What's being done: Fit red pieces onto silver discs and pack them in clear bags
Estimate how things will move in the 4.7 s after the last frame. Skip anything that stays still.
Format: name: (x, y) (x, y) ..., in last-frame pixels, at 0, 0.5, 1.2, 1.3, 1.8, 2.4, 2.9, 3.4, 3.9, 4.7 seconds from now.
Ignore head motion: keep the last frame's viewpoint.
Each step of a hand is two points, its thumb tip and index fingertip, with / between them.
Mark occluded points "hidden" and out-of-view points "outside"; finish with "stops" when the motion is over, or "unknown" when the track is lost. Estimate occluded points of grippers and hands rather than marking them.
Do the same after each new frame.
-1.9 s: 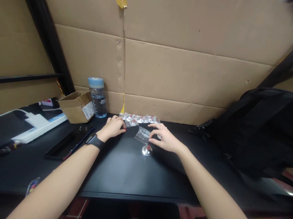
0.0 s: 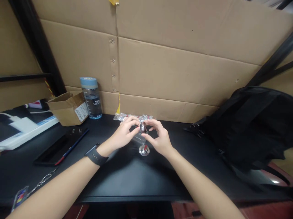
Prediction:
silver disc: (143, 127) (142, 129) (142, 131) (143, 131) (143, 136) (139, 130) (142, 130) (143, 132) (146, 134) (152, 137)
silver disc with red piece: (144, 150) (144, 150) (144, 150) (144, 150) (144, 150) (143, 142) (145, 131) (147, 133) (149, 135) (154, 138)
small clear plastic bag: (139, 138) (139, 138) (139, 138) (139, 138) (139, 138) (139, 138) (139, 138) (139, 138) (141, 132) (143, 134)
left hand: (141, 127)/(142, 129) (140, 129)/(142, 129) (141, 127)/(143, 127) (143, 131)/(145, 129) (144, 135)/(144, 136) (137, 128)/(137, 129) (142, 129)/(140, 129) (143, 129)/(140, 130) (137, 139)/(138, 140) (137, 149)/(144, 145)
right hand: (143, 135)/(147, 122) (141, 137)/(145, 129) (145, 132)/(144, 135) (146, 132)/(145, 135) (146, 133)/(146, 137) (146, 142)/(145, 143) (146, 131)/(146, 132) (142, 140)/(141, 127) (147, 140)/(143, 131) (150, 143)/(150, 138)

